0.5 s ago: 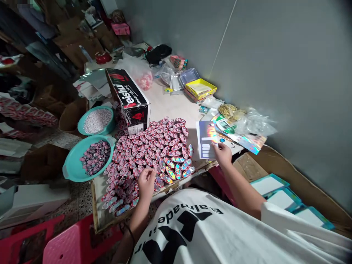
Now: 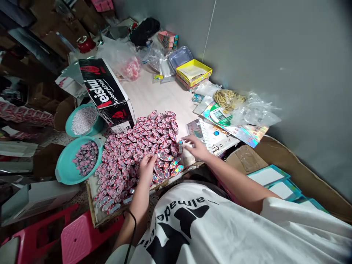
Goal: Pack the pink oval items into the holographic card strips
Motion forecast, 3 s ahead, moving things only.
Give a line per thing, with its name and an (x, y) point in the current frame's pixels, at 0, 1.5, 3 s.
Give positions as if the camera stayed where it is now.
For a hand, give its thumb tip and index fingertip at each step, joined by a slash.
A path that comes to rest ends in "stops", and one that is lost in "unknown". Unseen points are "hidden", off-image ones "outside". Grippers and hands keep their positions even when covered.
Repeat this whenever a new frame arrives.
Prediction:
left hand: (156, 155)/(154, 157) (158, 153)/(158, 155) (159, 158)/(161, 155)
right hand: (184, 146)/(182, 140) (168, 151)/(167, 151) (170, 156)/(167, 152)

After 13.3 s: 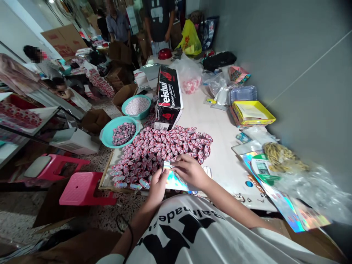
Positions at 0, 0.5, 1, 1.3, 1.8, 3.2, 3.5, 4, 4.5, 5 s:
holographic sticker sheet: (179, 179) (185, 176) (189, 177) (193, 181) (191, 178) (189, 176) (195, 178) (195, 178) (197, 180) (197, 177)
left hand: (168, 169)/(171, 171) (179, 170)/(179, 168) (184, 173)/(184, 171) (187, 175)/(187, 173) (185, 174)/(184, 175) (184, 170)/(185, 172) (186, 171)/(186, 172) (187, 172)/(187, 173) (185, 170)/(185, 169) (183, 168)/(183, 169)
right hand: (174, 169)/(170, 165) (182, 165)/(176, 161) (187, 164)/(181, 160) (188, 168)/(183, 162) (187, 168)/(180, 160) (187, 164)/(183, 159) (192, 158)/(187, 158) (192, 167)/(186, 165) (190, 167)/(184, 165) (186, 164)/(185, 163)

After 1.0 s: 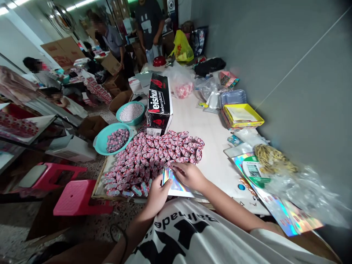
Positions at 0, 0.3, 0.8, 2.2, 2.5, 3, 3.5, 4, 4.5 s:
holographic sticker sheet: (177, 183) (180, 187) (179, 184) (179, 181) (184, 183) (184, 183) (186, 185) (186, 182) (184, 180)
right hand: (175, 170)/(169, 165) (176, 174)/(171, 168) (175, 174)/(169, 166) (177, 170)/(173, 164) (181, 164)/(177, 164) (180, 173)/(175, 170) (179, 172)/(174, 170) (175, 169)/(175, 169) (180, 161)/(173, 163)

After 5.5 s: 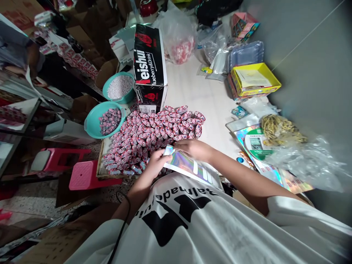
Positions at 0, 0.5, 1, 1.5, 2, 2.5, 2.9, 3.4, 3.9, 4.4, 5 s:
holographic sticker sheet: (188, 166) (188, 166) (185, 163) (190, 165) (184, 164) (173, 163) (174, 163) (174, 163) (171, 163) (150, 161) (151, 160)
small strip of sticker backing: hidden hidden hidden hidden hidden hidden (168, 155) (204, 170) (207, 171) (183, 172) (184, 172)
left hand: (173, 156)/(171, 159) (171, 156)/(170, 157) (171, 154)/(169, 158) (175, 155)/(176, 154) (176, 159)/(175, 161) (168, 150)/(170, 142) (164, 157)/(167, 158) (161, 153)/(159, 153) (163, 149)/(166, 146) (182, 173)/(182, 171) (181, 179)/(186, 179)
right hand: (179, 151)/(173, 150) (177, 152)/(173, 151) (177, 146)/(172, 149) (179, 146)/(178, 150) (179, 148)/(179, 151) (176, 154)/(174, 157) (173, 151)/(176, 155) (205, 171)/(205, 173) (208, 174)/(208, 172) (180, 174)/(183, 177) (188, 176)/(188, 172)

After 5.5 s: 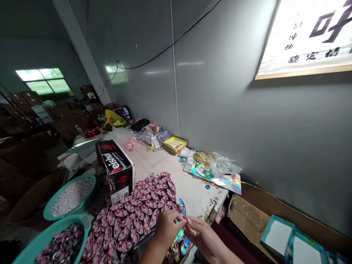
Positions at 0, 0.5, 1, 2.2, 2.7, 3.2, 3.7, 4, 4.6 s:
holographic sticker sheet: (150, 242) (153, 240) (163, 230) (170, 223) outside outside outside outside outside
small strip of sticker backing: (184, 219) (186, 215) (192, 215) hidden hidden hidden hidden hidden hidden
left hand: (183, 220)/(183, 225) (182, 220)/(190, 219) (171, 225)/(176, 221) (157, 236)/(158, 235) (149, 237)/(150, 251) (131, 262)/outside outside outside outside
right hand: (188, 221)/(186, 219) (187, 215)/(187, 216) (193, 217)/(190, 214) (188, 212)/(184, 212) (158, 232)/(153, 231) (142, 253)/(135, 255) outside outside outside

